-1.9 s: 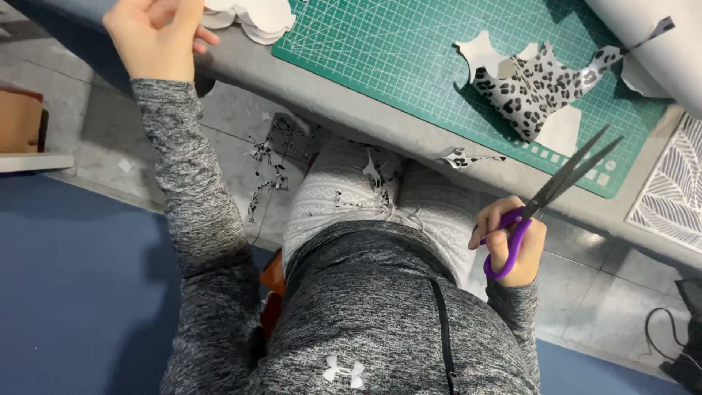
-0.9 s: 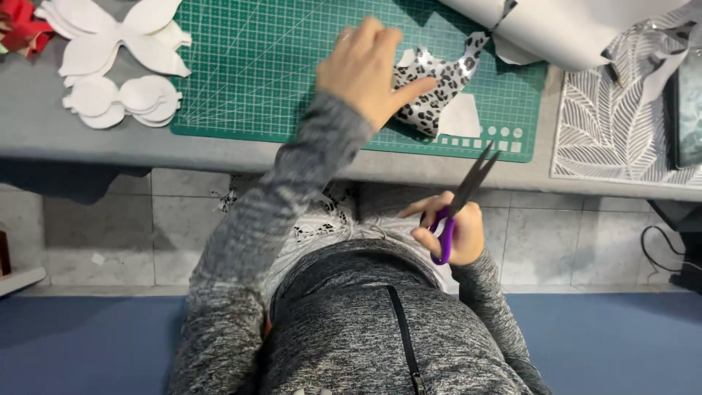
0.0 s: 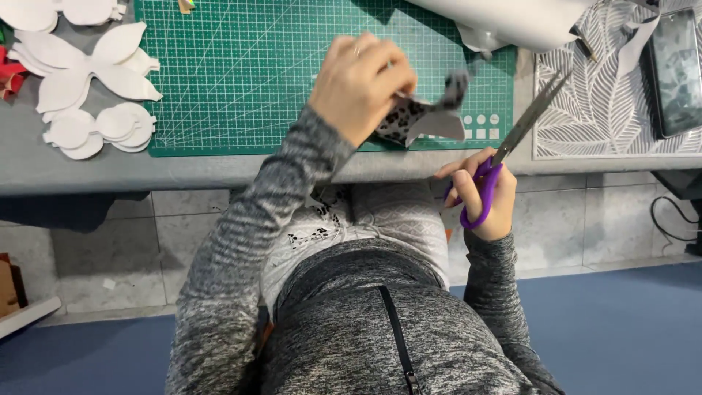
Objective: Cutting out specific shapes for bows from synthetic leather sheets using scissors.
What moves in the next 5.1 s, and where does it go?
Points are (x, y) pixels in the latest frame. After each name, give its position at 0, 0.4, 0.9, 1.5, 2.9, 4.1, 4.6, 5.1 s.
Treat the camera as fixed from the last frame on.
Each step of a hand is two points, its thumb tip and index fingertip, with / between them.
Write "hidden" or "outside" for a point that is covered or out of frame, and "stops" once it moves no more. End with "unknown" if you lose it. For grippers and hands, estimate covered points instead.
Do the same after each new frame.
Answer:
purple-handled scissors: (500, 156) (489, 119) (483, 122) (536, 134) (441, 160) (440, 161) (439, 167) (440, 169)
leopard-print synthetic leather piece with white back: (417, 115) (405, 131) (380, 101) (375, 125) (362, 117) (361, 112) (380, 90) (393, 99)
left hand: (400, 94)/(401, 88) (391, 114)/(401, 104) (376, 148)/(379, 163) (414, 165)/(411, 139) (435, 123)/(438, 139) (435, 122)/(436, 149) (419, 128)/(409, 73) (414, 138)/(393, 72)
right hand: (457, 171)/(469, 174) (447, 141)/(455, 139) (426, 152)/(457, 144) (463, 152)/(497, 148) (412, 206)/(407, 184) (412, 198)/(417, 192) (423, 223)/(431, 203) (431, 236)/(433, 205)

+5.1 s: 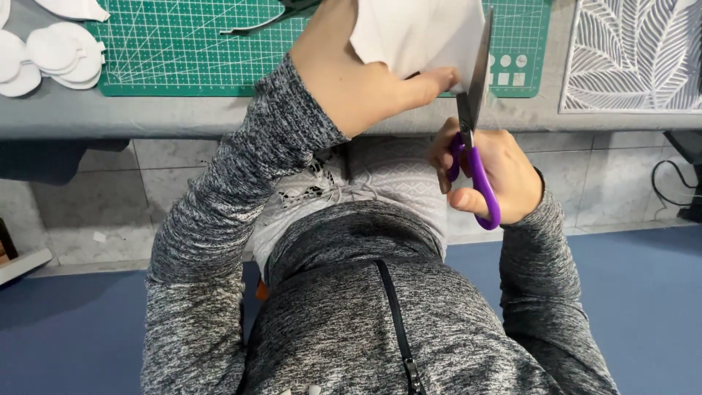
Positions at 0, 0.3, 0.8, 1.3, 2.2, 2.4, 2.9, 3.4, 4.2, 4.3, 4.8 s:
purple-handled scissors: (467, 126) (466, 125) (466, 126) (465, 127) (458, 124) (458, 126) (458, 126) (454, 124) (451, 132) (451, 133) (454, 127)
leopard-print synthetic leather piece with white back: (419, 35) (420, 37) (424, 39) (418, 37) (398, 44) (398, 44) (397, 39) (387, 37) (384, 35) (383, 35) (394, 37)
left hand: (440, 86)/outside (439, 88)/outside (441, 89)/(420, 1) (438, 87)/(422, 1) (450, 102)/(420, 32) (450, 102)/(421, 32) (448, 97)/(416, 26) (435, 98)/(394, 27) (435, 97)/(415, 3) (435, 86)/(403, 5) (433, 100)/(410, 21)
right hand: (454, 202)/(453, 169) (447, 201)/(456, 168) (446, 204)/(453, 168) (436, 197)/(453, 170) (437, 199)/(427, 170) (439, 198)/(430, 172) (435, 197)/(437, 180) (432, 199)/(431, 171) (430, 206)/(439, 186) (430, 206)/(437, 186) (435, 202)/(438, 178)

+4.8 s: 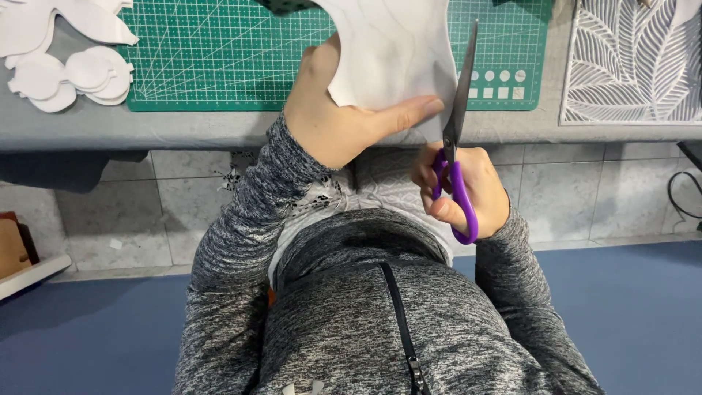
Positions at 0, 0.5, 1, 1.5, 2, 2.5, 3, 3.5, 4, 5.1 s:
leopard-print synthetic leather piece with white back: (393, 57) (392, 60) (400, 62) (399, 66) (408, 68) (409, 70) (413, 71) (420, 72) (419, 71) (417, 79)
left hand: (430, 114)/(407, 43) (429, 117)/(405, 38) (431, 124)/(402, 42) (424, 122)/(398, 42) (425, 126)/(411, 49) (423, 129)/(412, 47) (420, 118)/(413, 50) (419, 128)/(412, 57) (418, 133)/(413, 60) (420, 127)/(382, 98)
right hand: (434, 210)/(438, 187) (432, 216)/(446, 195) (439, 216)/(436, 186) (432, 219)/(449, 197) (440, 220)/(443, 190) (438, 220)/(452, 194) (439, 224)/(460, 197) (444, 222)/(450, 193) (433, 222)/(455, 195) (425, 214)/(420, 194)

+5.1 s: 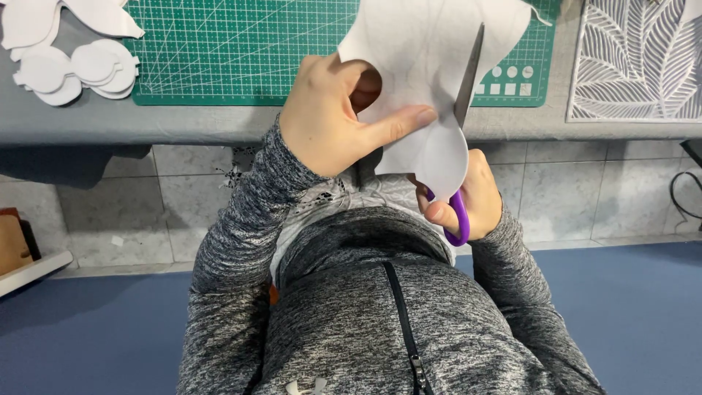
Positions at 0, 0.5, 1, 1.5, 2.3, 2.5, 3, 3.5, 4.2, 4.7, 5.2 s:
purple-handled scissors: (457, 134) (456, 133) (451, 140) (468, 122) (462, 130) (462, 129) (464, 134) (462, 134) stops
leopard-print synthetic leather piece with white back: (426, 75) (419, 70) (427, 58) (413, 71) (413, 75) (414, 72) (418, 81) (414, 77) (418, 79) (419, 74) (414, 74)
left hand: (428, 123)/(389, 93) (421, 124)/(366, 112) (431, 85)/(419, 40) (440, 115)/(420, 72) (430, 113)/(413, 58) (439, 100)/(417, 52) (438, 113)/(417, 67) (431, 113)/(420, 74) (425, 122)/(411, 72) (435, 108)/(417, 49) (428, 118)/(407, 58)
right hand: (431, 212)/(425, 192) (423, 208)/(427, 191) (425, 207)/(426, 185) (438, 204)/(404, 180) (437, 208)/(426, 175) (435, 209)/(426, 186) (438, 208)/(417, 184) (434, 206)/(431, 205) (443, 203)/(436, 193) (442, 204)/(428, 174) (441, 207)/(448, 183)

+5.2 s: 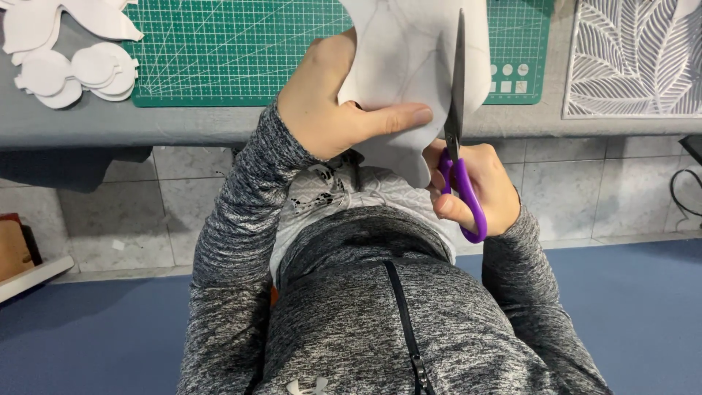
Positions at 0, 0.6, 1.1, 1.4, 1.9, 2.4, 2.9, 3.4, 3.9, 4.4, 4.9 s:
purple-handled scissors: (453, 137) (453, 140) (453, 141) (454, 145) (454, 143) (455, 145) (457, 142) (451, 137) (452, 136) (451, 130) (446, 154)
leopard-print synthetic leather piece with white back: (408, 75) (416, 67) (416, 70) (416, 74) (424, 73) (423, 75) (424, 69) (415, 87) (415, 83) (421, 73) (407, 76)
left hand: (423, 118)/(401, 59) (426, 113)/(404, 62) (423, 120)/(415, 60) (421, 130)/(411, 72) (429, 118)/(422, 47) (427, 124)/(404, 71) (428, 109)/(414, 39) (429, 123)/(402, 79) (433, 122)/(405, 51) (416, 95)/(420, 84) (406, 61)/(401, 69)
right hand: (437, 206)/(445, 183) (436, 210)/(444, 187) (438, 215)/(451, 192) (437, 219)/(458, 196) (449, 217)/(447, 191) (441, 218)/(458, 195) (441, 216)/(456, 195) (435, 212)/(428, 188) (432, 205)/(429, 190) (434, 196)/(435, 183) (446, 232)/(450, 201)

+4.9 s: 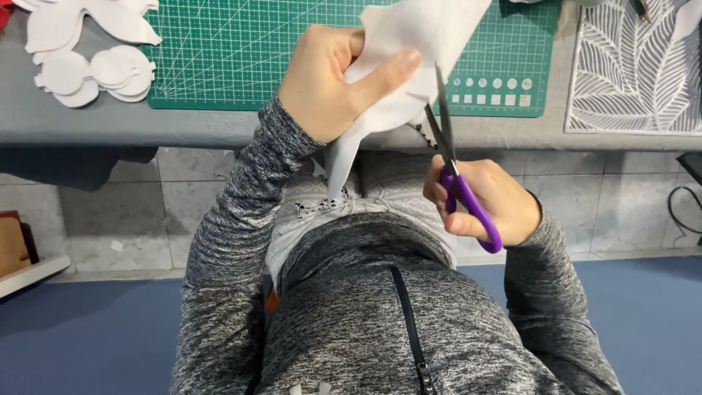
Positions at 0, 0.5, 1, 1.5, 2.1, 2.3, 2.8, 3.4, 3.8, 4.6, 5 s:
purple-handled scissors: (449, 154) (448, 140) (447, 140) (454, 129) (429, 112) (430, 114) (441, 116) (442, 119) (444, 122) (434, 125) (432, 127)
leopard-print synthetic leather piece with white back: (411, 75) (426, 89) (422, 88) (414, 84) (451, 42) (457, 47) (466, 56) (467, 60) (469, 62) (447, 54) (441, 54)
left hand: (411, 60)/(406, 68) (413, 103)/(347, 102) (412, 104)/(336, 102) (382, 78)/(373, 76) (409, 83)/(413, 76) (414, 71)/(417, 70) (426, 72)/(402, 82) (430, 76)/(407, 82) (428, 79)/(412, 81) (418, 86)/(421, 74) (417, 87)/(418, 79)
right hand: (448, 231)/(451, 201) (457, 216)/(451, 187) (445, 212)/(458, 190) (449, 201)/(453, 189) (387, 169)/(409, 155) (390, 175)/(418, 162) (423, 194)/(438, 177) (423, 195)/(436, 173) (422, 194)/(441, 177) (418, 198)/(413, 174) (420, 196)/(415, 178)

